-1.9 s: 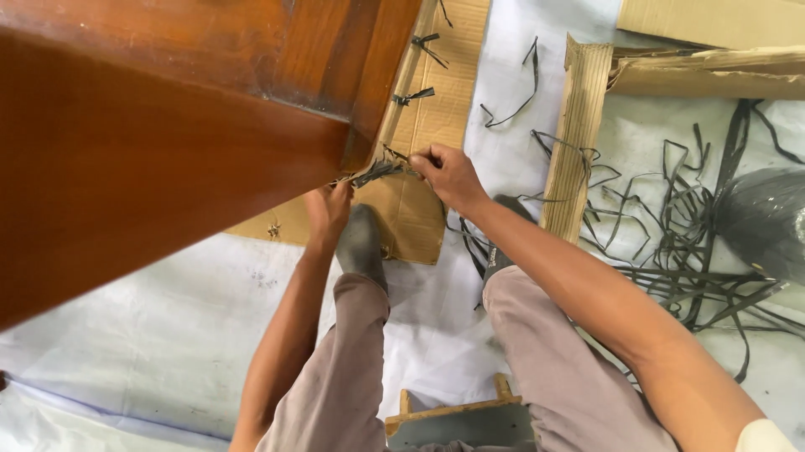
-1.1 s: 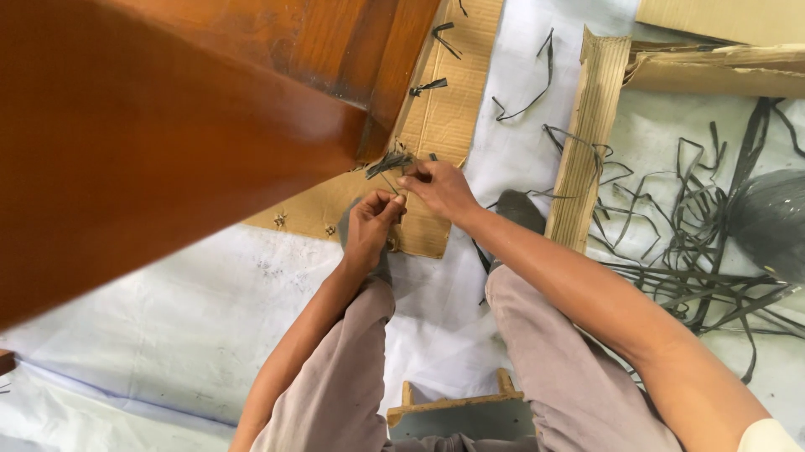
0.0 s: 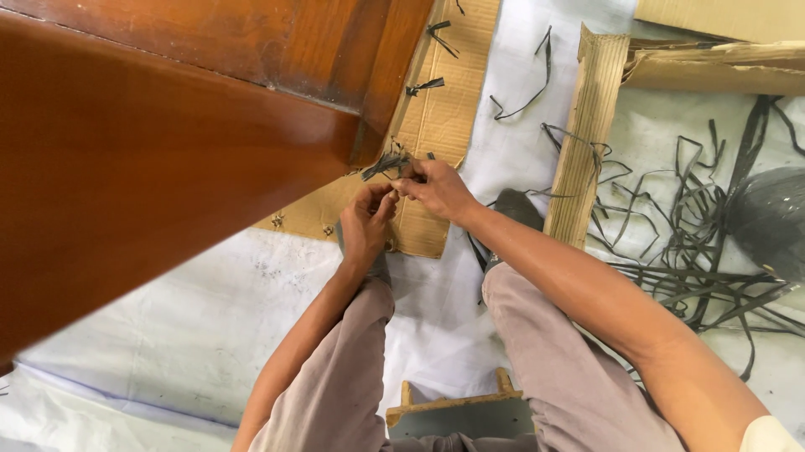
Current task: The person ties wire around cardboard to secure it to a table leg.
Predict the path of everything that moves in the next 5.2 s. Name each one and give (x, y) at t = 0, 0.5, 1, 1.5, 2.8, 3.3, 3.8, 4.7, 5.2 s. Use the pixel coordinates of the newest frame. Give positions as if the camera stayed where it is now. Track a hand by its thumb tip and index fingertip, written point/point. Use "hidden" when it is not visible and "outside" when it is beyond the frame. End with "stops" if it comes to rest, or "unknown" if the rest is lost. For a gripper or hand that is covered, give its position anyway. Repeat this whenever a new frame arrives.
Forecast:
left hand: (392, 194)/(389, 188) (398, 202)/(393, 202) (380, 185)/(383, 195) (385, 180)/(389, 179) (379, 178)/(370, 183) (375, 175)/(369, 187) (382, 186)/(381, 178) (398, 190)/(395, 188) (374, 176)/(385, 173)
right hand: (396, 184)/(403, 189) (402, 188)/(400, 182) (401, 191)/(399, 183) (401, 181)/(402, 169) (417, 155)/(424, 149) (424, 138)/(425, 136) (428, 160)/(427, 156) (408, 180)/(400, 169) (401, 179)/(401, 172)

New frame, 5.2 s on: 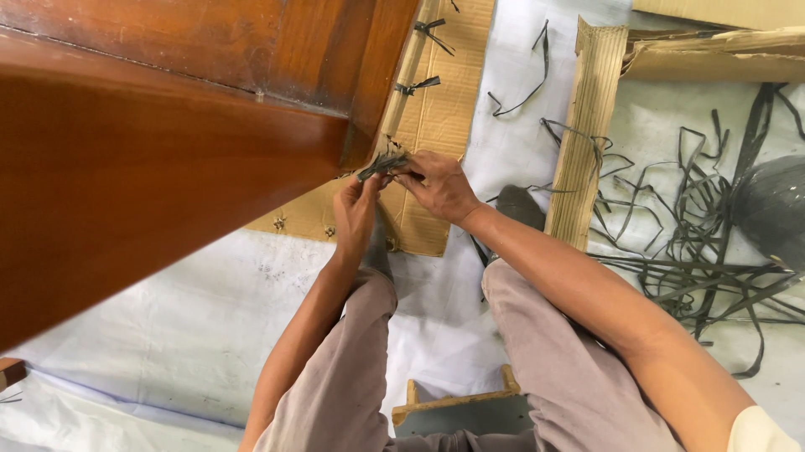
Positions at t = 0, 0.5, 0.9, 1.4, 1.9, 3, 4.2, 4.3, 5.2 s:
long bent black plastic strip: hidden hidden hidden hidden hidden hidden (453, 217) (454, 219) (567, 147)
left hand: (372, 175)/(383, 172) (384, 173)/(390, 177) (382, 175)/(386, 182) (383, 176)/(390, 176) (386, 188)/(386, 179) (384, 176)/(378, 177) (413, 206)/(409, 205) (416, 211)/(411, 209) (424, 221)/(421, 217)
right hand: (397, 178)/(397, 170) (397, 179)/(396, 170) (395, 173)/(405, 166) (397, 180)/(393, 172) (401, 181)/(399, 173) (419, 166)/(427, 161) (458, 193)/(458, 189) (468, 196)/(466, 192) (534, 145)/(529, 151)

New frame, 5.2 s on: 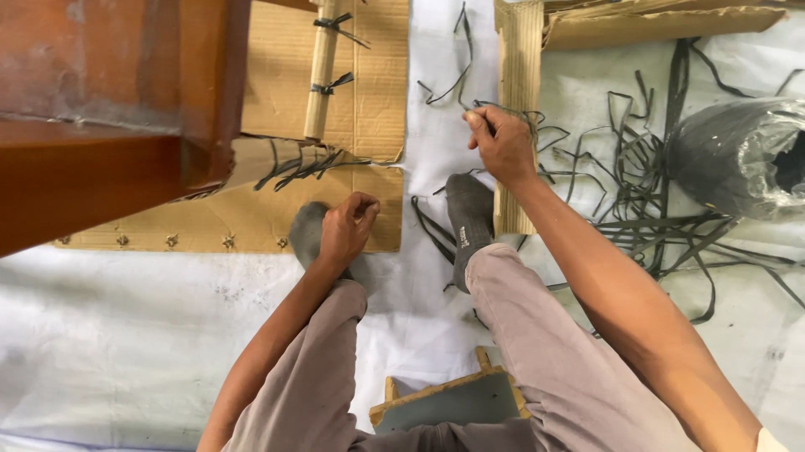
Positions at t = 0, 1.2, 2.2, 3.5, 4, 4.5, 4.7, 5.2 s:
black plastic tie strip: hidden (582, 129) (584, 128) (401, 172) (413, 46) (378, 85) stops
long bent black plastic strip: (484, 108) (452, 129) stops
left hand: (376, 205)/(374, 202) (385, 206)/(382, 200) (403, 202)/(403, 187) (378, 188)/(378, 183) (347, 162)/(332, 145) (319, 147)/(324, 142) (350, 161)/(338, 151) (346, 148)/(351, 124)
right hand: (467, 118)/(464, 125) (540, 145)/(547, 144) (565, 149)/(578, 152) (425, 162)/(431, 165) (430, 72)/(426, 80) (390, 123)/(390, 130) (384, 123)/(383, 127) (375, 135)/(370, 139)

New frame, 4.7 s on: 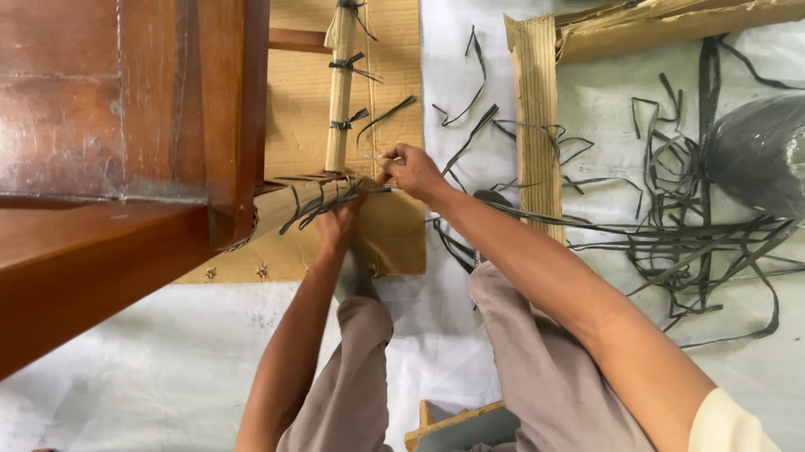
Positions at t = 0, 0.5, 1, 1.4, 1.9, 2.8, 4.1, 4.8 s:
black plastic tie strip: (371, 127) (374, 126) (372, 177) (370, 178) (355, 203) stops
left hand: (355, 194)/(343, 186) (349, 183)/(352, 160) (343, 190)/(345, 177) (328, 208)/(326, 207) (357, 219)/(357, 222) (368, 222)/(368, 226) (317, 208)/(328, 205) (347, 216)/(350, 208)
right hand: (381, 160)/(381, 163) (374, 173)/(370, 175) (373, 175)/(365, 173) (387, 182)/(389, 181) (380, 221)/(382, 217) (384, 219)/(379, 211) (359, 211)/(357, 204) (359, 205)/(354, 202)

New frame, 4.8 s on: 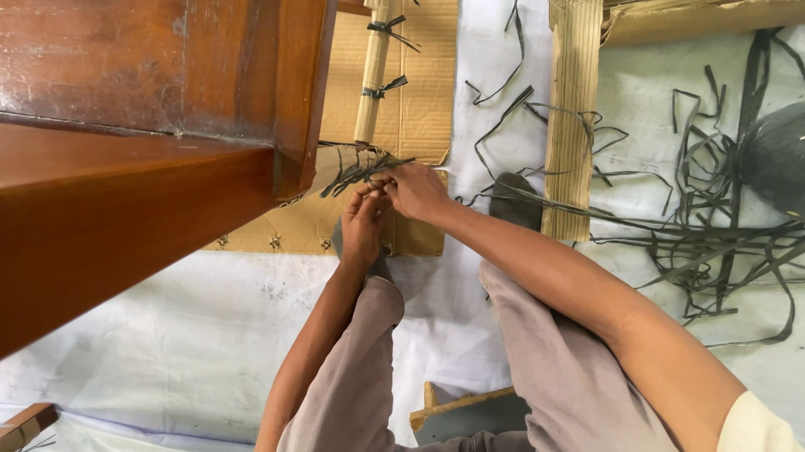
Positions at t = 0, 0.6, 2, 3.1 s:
black plastic tie strip: (380, 181) (379, 188) (386, 155) (392, 171)
left hand: (374, 194)/(378, 186) (378, 197)/(377, 193) (354, 190)/(358, 180) (380, 192)/(386, 185)
right hand: (388, 183)/(383, 180) (394, 189)/(387, 185) (401, 141)/(407, 133) (399, 181)/(385, 171)

